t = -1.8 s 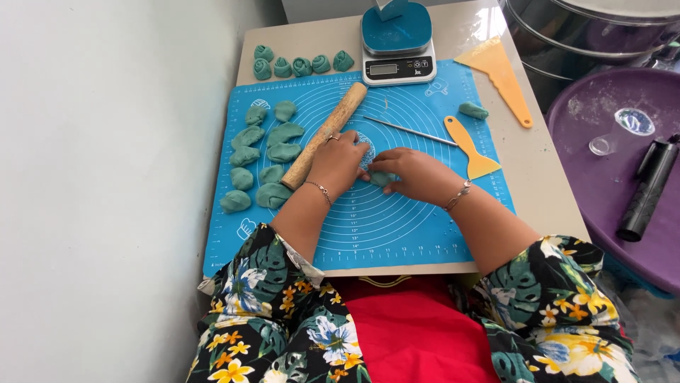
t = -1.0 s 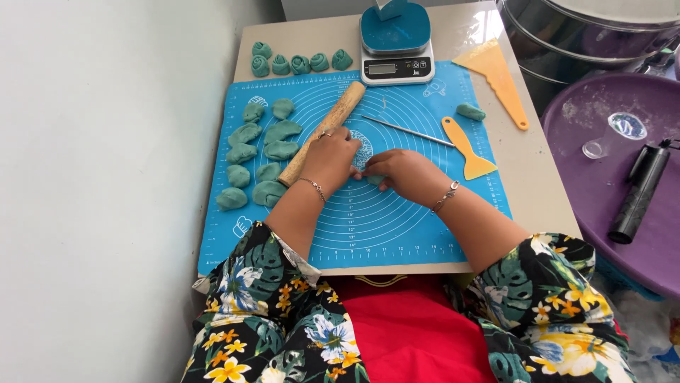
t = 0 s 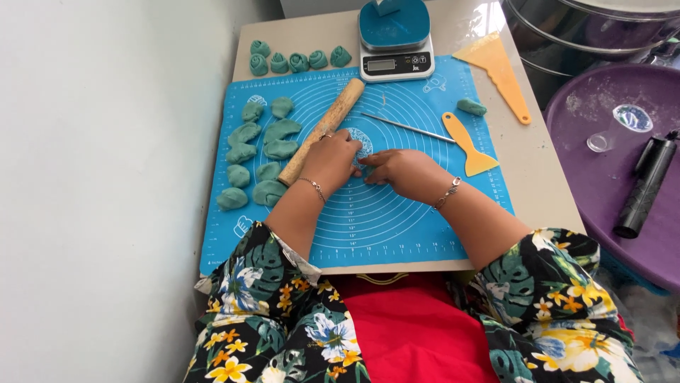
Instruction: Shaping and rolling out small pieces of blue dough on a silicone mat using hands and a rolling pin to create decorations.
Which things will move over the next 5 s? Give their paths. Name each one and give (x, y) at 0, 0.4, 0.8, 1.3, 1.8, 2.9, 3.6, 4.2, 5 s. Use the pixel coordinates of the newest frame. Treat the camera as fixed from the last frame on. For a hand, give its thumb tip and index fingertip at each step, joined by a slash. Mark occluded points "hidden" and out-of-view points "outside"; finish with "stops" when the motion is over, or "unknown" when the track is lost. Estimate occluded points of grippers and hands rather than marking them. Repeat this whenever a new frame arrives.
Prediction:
left hand: (349, 167)/(358, 148) (363, 171)/(368, 146) (365, 175)/(380, 146) (369, 177)/(389, 148) (372, 171)/(378, 139) (379, 180)/(377, 148) (389, 179)/(383, 141) (373, 183)/(371, 163) (370, 176)/(368, 166)
right hand: (381, 181)/(367, 182) (393, 173)/(381, 157) (393, 179)/(381, 160) (392, 178)/(381, 161) (390, 180)/(380, 159) (394, 181)/(381, 159) (396, 160)/(385, 153) (390, 178)/(382, 159) (403, 179)/(397, 169)

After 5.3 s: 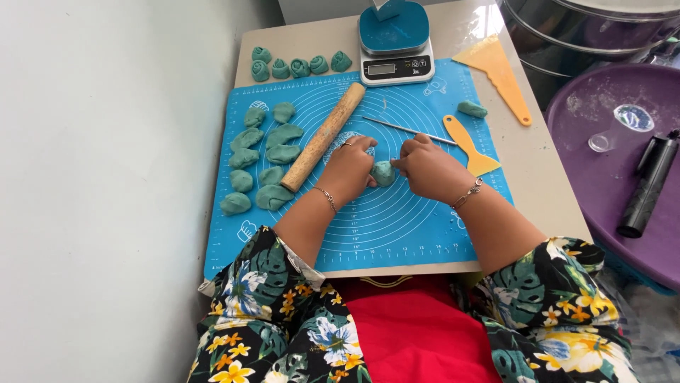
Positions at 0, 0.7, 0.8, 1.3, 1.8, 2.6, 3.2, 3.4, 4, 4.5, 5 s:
wooden rolling pin: (323, 137) (323, 137) (323, 137) (323, 137) (323, 137) (323, 137) (323, 138) (323, 134) (360, 144) (380, 170) (379, 168)
thin metal stick: (410, 131) (410, 131) (410, 131) (410, 131) (410, 131) (410, 131) (410, 136) (425, 128) (425, 122) (416, 112) (416, 112)
left hand: (372, 180)/(368, 171) (380, 178)/(375, 164) (381, 179)/(376, 164) (379, 180)/(376, 164) (379, 184)/(378, 162) (377, 180)/(376, 166) (353, 143)/(351, 143) (335, 140)/(324, 127) (343, 159)/(345, 144) (369, 180)/(385, 161) (385, 161)/(372, 145)
right hand: (404, 173)/(399, 169) (403, 174)/(390, 168) (405, 172)/(392, 167) (411, 173)/(393, 172) (419, 171)/(395, 165) (408, 171)/(385, 173) (421, 141)/(423, 138) (436, 133)/(439, 134) (438, 116)/(437, 113) (408, 136)/(414, 136) (390, 143)/(385, 123)

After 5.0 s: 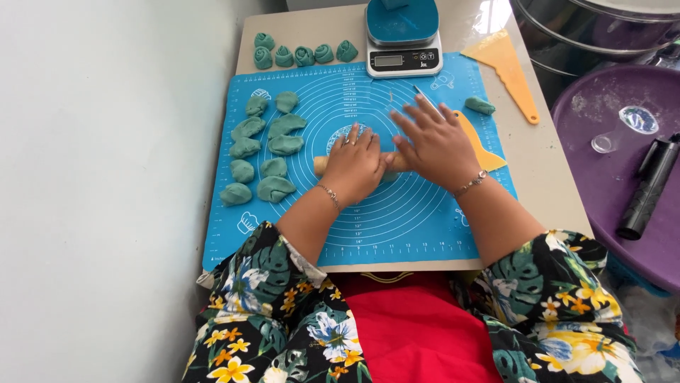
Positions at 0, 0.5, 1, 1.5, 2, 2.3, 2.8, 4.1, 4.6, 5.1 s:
left hand: (390, 155)/(376, 139) (389, 162)/(369, 140) (386, 152)/(368, 129) (389, 155)/(367, 135) (391, 150)/(366, 135) (386, 141)/(361, 129) (392, 161)/(364, 142) (383, 125)/(370, 101) (394, 172)/(367, 146) (391, 149)/(367, 123)
right hand: (395, 137)/(391, 116) (402, 134)/(411, 113) (403, 129)/(411, 110) (403, 137)/(411, 115) (400, 136)/(407, 112) (399, 130)/(405, 106) (400, 146)/(402, 125) (402, 114)/(411, 83) (403, 151)/(408, 128) (405, 133)/(412, 111)

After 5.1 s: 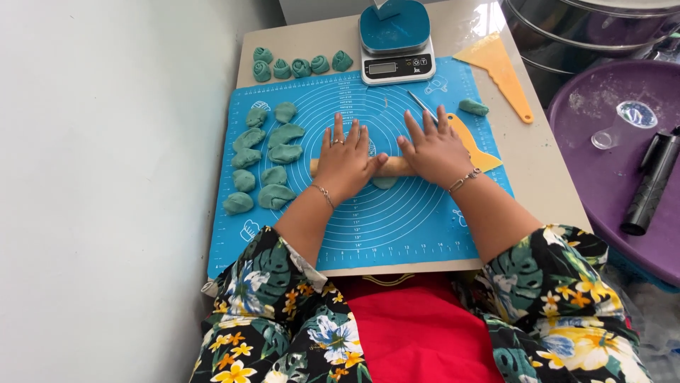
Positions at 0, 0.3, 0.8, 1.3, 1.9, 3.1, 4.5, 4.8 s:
left hand: (387, 154)/(363, 129) (382, 138)/(363, 115) (385, 169)/(362, 146) (382, 148)/(362, 129) (388, 157)/(364, 138) (384, 151)/(363, 137) (388, 158)/(365, 140) (367, 136)/(344, 127)
right hand: (401, 138)/(407, 116) (403, 117)/(410, 89) (395, 149)/(400, 127) (400, 126)/(407, 103) (396, 138)/(398, 119) (397, 130)/(399, 106) (397, 141)/(402, 120) (396, 130)/(400, 109)

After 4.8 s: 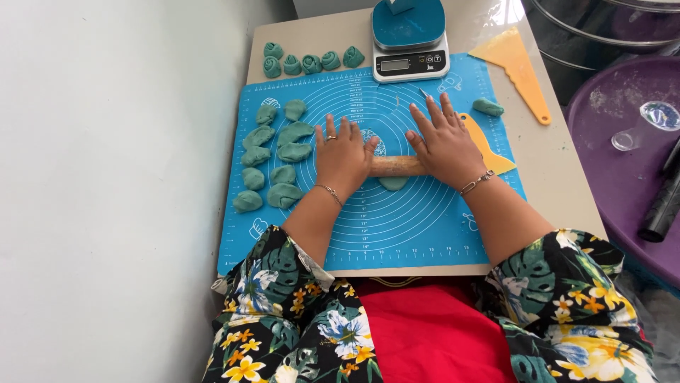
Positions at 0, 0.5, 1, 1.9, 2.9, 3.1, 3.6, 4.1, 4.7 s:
wooden rolling pin: (391, 166) (392, 177) (391, 158) (392, 165) (390, 184) (391, 188) (390, 152) (389, 191) (386, 149)
left hand: (377, 137)/(354, 126) (374, 161)/(347, 146) (374, 125)/(358, 101) (373, 140)/(353, 126) (370, 193)/(344, 160) (381, 199)/(343, 168) (369, 125)/(348, 108) (370, 214)/(350, 179) (367, 120)/(340, 99)
right hand: (407, 132)/(411, 109) (404, 154)/(407, 130) (412, 110)/(418, 78) (409, 117)/(415, 89) (421, 167)/(430, 143) (419, 171)/(431, 143) (410, 108)/(428, 78) (411, 188)/(423, 155) (406, 104)/(422, 67)

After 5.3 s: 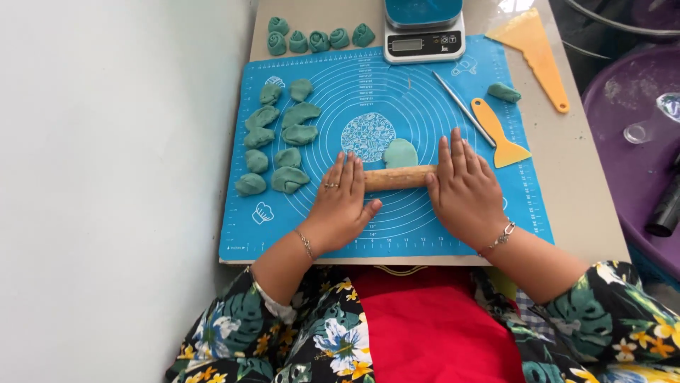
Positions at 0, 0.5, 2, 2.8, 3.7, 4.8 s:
wooden rolling pin: (399, 178) (395, 138) (398, 139) (401, 168) (400, 136) (405, 171)
left hand: (381, 202)/(359, 164) (372, 109)/(345, 92) (374, 111)/(355, 87) (375, 170)/(359, 144) (376, 101)/(353, 85) (374, 181)/(393, 175)
right hand: (428, 174)/(442, 139) (424, 93)/(441, 61) (418, 103)/(437, 74) (430, 160)/(447, 126) (427, 95)/(446, 68) (445, 184)/(419, 174)

